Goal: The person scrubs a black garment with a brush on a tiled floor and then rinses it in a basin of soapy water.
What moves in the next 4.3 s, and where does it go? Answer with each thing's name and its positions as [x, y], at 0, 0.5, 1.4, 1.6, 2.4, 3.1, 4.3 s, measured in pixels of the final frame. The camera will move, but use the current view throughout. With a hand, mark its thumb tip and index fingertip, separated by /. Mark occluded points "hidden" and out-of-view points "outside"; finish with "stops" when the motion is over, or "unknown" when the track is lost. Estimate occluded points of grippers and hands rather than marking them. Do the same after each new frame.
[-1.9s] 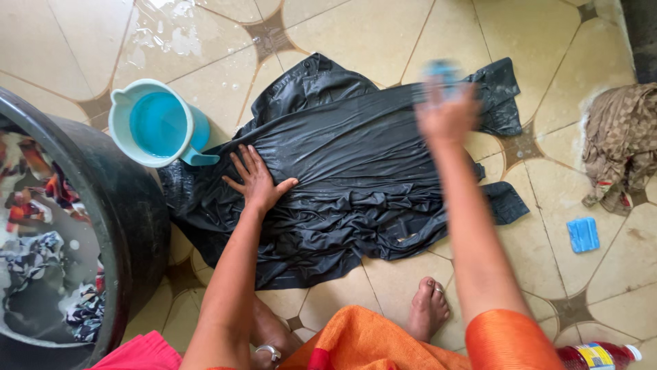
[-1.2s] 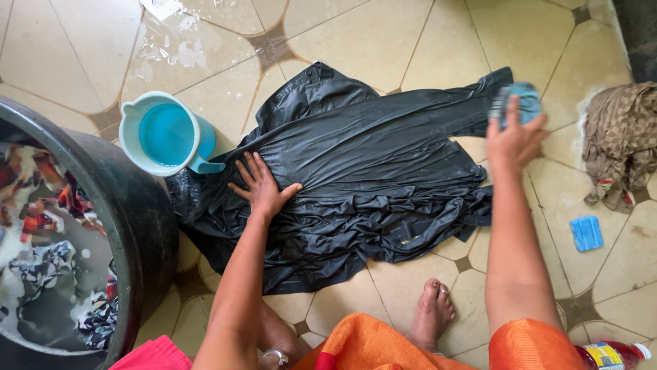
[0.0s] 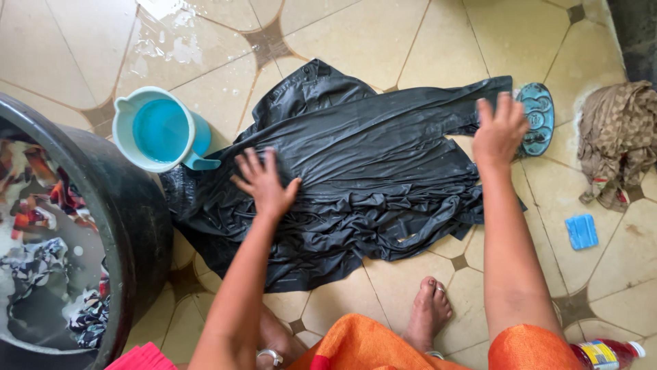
black garment: [334, 177] [324, 176] [319, 178] [321, 183] [310, 223] [275, 303] [334, 181]
blue oval scrub brush: [535, 119] [535, 119] [535, 119] [510, 118] [479, 327] outside [446, 212]
left hand: [303, 182]/[267, 151] [302, 158]/[301, 159] [357, 183]/[370, 155] [379, 179]/[379, 148] [394, 238]/[407, 204] [361, 265]/[358, 228] [386, 214]/[402, 193]
right hand: [490, 115]/[488, 106] [489, 100]/[486, 98] [488, 117]/[535, 90] [494, 134]/[523, 108] [456, 204]/[482, 167] [561, 352]/[596, 307] [413, 193]/[425, 166]

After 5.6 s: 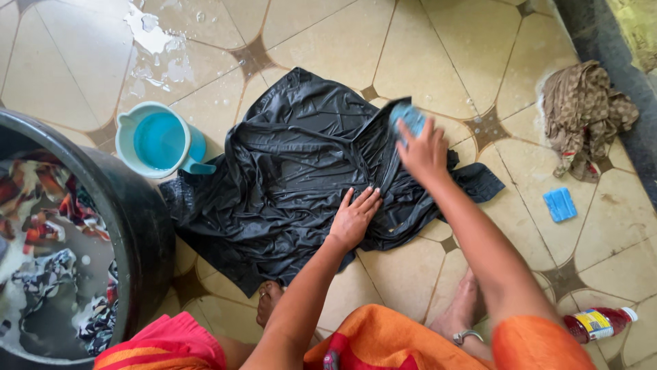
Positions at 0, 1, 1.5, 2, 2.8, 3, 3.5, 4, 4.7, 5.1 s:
blue oval scrub brush: [409, 124] [438, 133] [441, 132] [439, 133] [429, 114] [436, 120] [436, 120] [433, 118] [379, 128] [350, 140]
left hand: [366, 218]/[380, 200] [387, 198]/[377, 179] [403, 167]/[405, 161] [402, 186]/[404, 157] [363, 236]/[368, 206] [358, 232]/[370, 209] [353, 234]/[371, 212] [350, 233]/[368, 210] [362, 222]/[368, 212] [360, 228]/[361, 225]
right hand: [399, 147]/[399, 124] [419, 145]/[433, 124] [426, 148]/[446, 130] [425, 150]/[443, 132] [411, 134]/[424, 122] [386, 153]/[396, 154] [398, 140]/[410, 132] [421, 139]/[431, 108] [370, 148]/[382, 128] [349, 156]/[360, 136]

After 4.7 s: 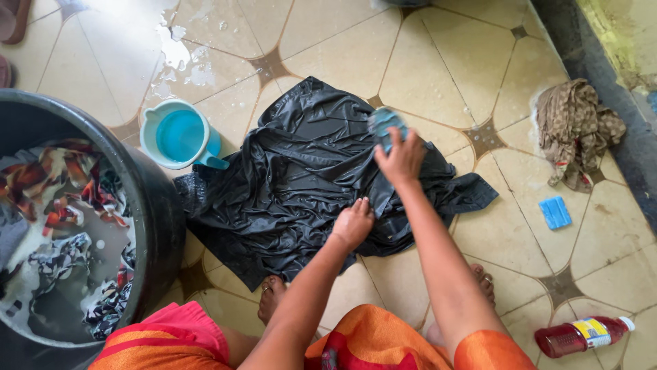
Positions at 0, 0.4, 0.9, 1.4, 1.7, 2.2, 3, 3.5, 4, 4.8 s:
black garment: [323, 183] [330, 181] [387, 181] [393, 182] [390, 173] [403, 166] [393, 158] stops
blue oval scrub brush: [388, 131] [360, 142] [498, 152] [512, 161] stops
left hand: [367, 219]/[373, 210] [365, 223]/[366, 221] [300, 174]/[289, 153] [303, 145]/[306, 139] [308, 155]/[298, 126] [303, 156]/[276, 122] [360, 247]/[384, 237] outside outside outside
right hand: [379, 148]/[392, 129] [359, 156]/[370, 137] [481, 161]/[504, 148] [446, 123]/[452, 104] [512, 67]/[514, 66] [500, 85]/[525, 48] [484, 180]/[514, 161] [540, 115]/[565, 96] [530, 190]/[548, 168] [485, 201]/[500, 182]

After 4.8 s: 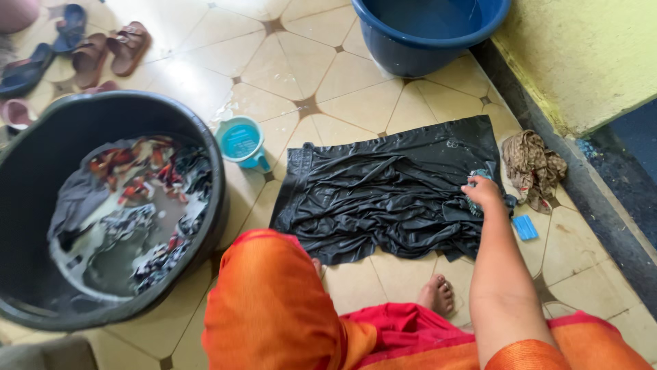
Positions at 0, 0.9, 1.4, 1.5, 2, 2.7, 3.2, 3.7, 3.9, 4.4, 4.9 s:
black garment: [388, 193] [400, 210] [386, 219] [386, 221] [403, 220] [410, 216] [402, 207] [407, 208] [400, 210] [405, 213] [412, 211]
blue oval scrub brush: [479, 189] [486, 189] [450, 187] [442, 186] [319, 151] [361, 148] [421, 132] [339, 148] [402, 141] [404, 144] [324, 154]
left hand: [171, 344]/[180, 341] [302, 189]/[313, 166] [307, 183]/[310, 167] [306, 176]/[310, 159] [303, 191]/[301, 164] [301, 195]/[291, 163] [299, 196]/[287, 164] [301, 197]/[284, 162] [302, 194]/[288, 164] [324, 164]/[304, 149] [308, 168]/[292, 157]
right hand: [458, 186]/[466, 176] [464, 192]/[491, 183] [430, 179]/[443, 176] [429, 180]/[443, 175] [311, 160]/[325, 142] [346, 153]/[367, 145] [398, 136]/[408, 120] [332, 159]/[332, 141] [387, 150]/[392, 132] [391, 150]/[399, 132] [325, 162]/[326, 141]

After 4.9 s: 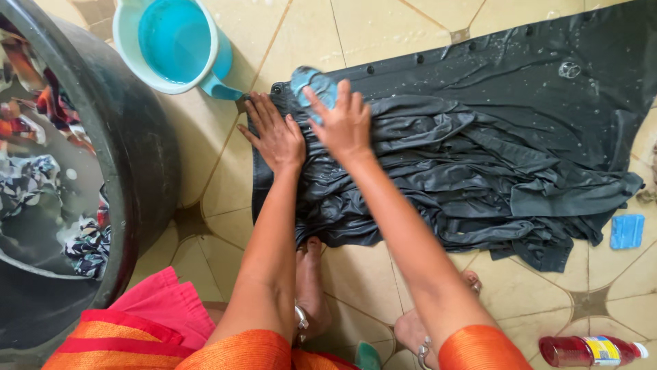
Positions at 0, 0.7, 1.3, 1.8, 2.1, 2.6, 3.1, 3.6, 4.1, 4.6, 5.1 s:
black garment: [452, 149] [454, 153] [447, 149] [438, 148] [440, 154] [432, 144] [440, 151] [437, 151] [431, 148] [455, 155] [453, 170]
blue oval scrub brush: [316, 95] [322, 99] [343, 81] [585, 67] [307, 104] [547, 74] [485, 75] [302, 94] [575, 66] [515, 74] [606, 117]
left hand: [289, 115]/[260, 94] [293, 117]/[260, 97] [292, 115]/[260, 94] [292, 116]/[258, 96] [291, 116]/[257, 96] [298, 104]/[264, 84] [299, 108]/[265, 87] [292, 112]/[263, 87] [294, 115]/[262, 92] [297, 110]/[265, 89] [387, 111]/[348, 90]
right hand: [315, 120]/[315, 87] [322, 116]/[347, 77] [330, 107]/[350, 75] [549, 84]/[591, 50] [299, 116]/[306, 87] [531, 61]/[550, 65] [465, 84]/[490, 72] [311, 102]/[318, 77] [534, 71]/[575, 61] [489, 91]/[527, 84] [571, 134]/[614, 109]

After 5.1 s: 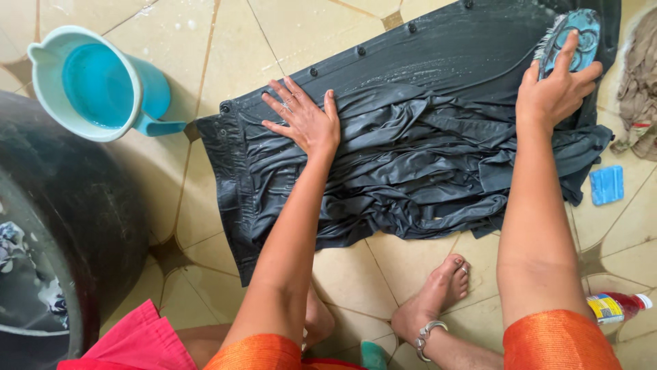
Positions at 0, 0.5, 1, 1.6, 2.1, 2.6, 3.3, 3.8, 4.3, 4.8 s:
black garment: [411, 139] [388, 133] [385, 136] [375, 133] [379, 127] [379, 129] [376, 133] [367, 133] [362, 134] [362, 138]
blue oval scrub brush: [570, 43] [307, 93] [460, 36] [529, 27] outside [348, 35] [300, 51] [354, 39] outside [370, 17]
left hand: [328, 91]/[282, 78] [260, 116]/[210, 109] [254, 115]/[207, 110] [252, 113]/[206, 105] [253, 114]/[208, 103] [251, 117]/[206, 106] [248, 117]/[201, 107] [246, 120]/[200, 109] stops
right hand: [536, 71]/[577, 32] [316, 115]/[311, 81] [437, 70]/[484, 46] [483, 50]/[526, 16] [495, 24]/outside [353, 54]/[381, 27] [305, 74]/[327, 44] [346, 74]/[380, 51] outside [359, 55]/[383, 18]

